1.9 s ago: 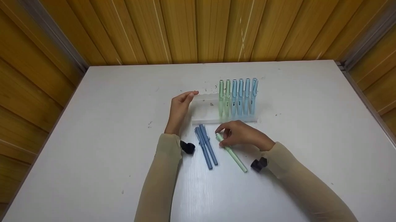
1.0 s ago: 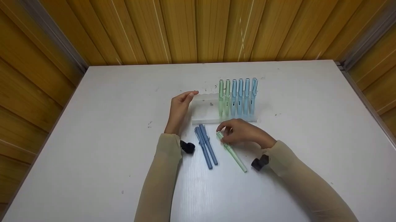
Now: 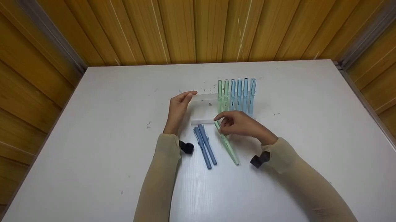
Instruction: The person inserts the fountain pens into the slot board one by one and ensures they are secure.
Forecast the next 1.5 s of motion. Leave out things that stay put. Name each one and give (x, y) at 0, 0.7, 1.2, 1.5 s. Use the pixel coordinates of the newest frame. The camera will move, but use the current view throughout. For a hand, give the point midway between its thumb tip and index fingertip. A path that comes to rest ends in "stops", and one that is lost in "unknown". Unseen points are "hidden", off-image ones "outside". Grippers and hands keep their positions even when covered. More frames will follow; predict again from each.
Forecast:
light green fountain pen: (226, 143) (222, 128) (219, 115) (218, 106)
right hand: (220, 129) (219, 112) (222, 98) (223, 92)

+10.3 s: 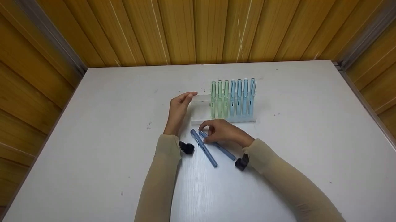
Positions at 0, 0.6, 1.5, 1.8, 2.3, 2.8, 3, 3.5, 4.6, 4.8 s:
dark blue fountain pen: (217, 146) (219, 145) (218, 135) (216, 129) (212, 116) (210, 104) (210, 102) (209, 100) (208, 101) hidden
right hand: (205, 139) (206, 135) (207, 122) (208, 116) (209, 102) (213, 91) (213, 89) (214, 89) (212, 91) unknown

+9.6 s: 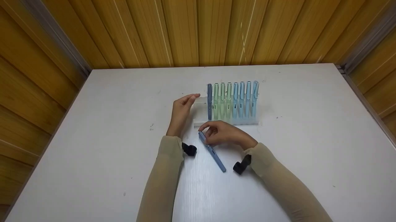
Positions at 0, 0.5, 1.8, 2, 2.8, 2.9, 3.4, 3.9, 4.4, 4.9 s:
dark blue fountain pen: (212, 152) (211, 146) (206, 103) (206, 102) (204, 103) (204, 103) (204, 103) (204, 103) (204, 103) hidden
right hand: (206, 140) (205, 133) (211, 91) (211, 90) (208, 94) (208, 94) (208, 93) stops

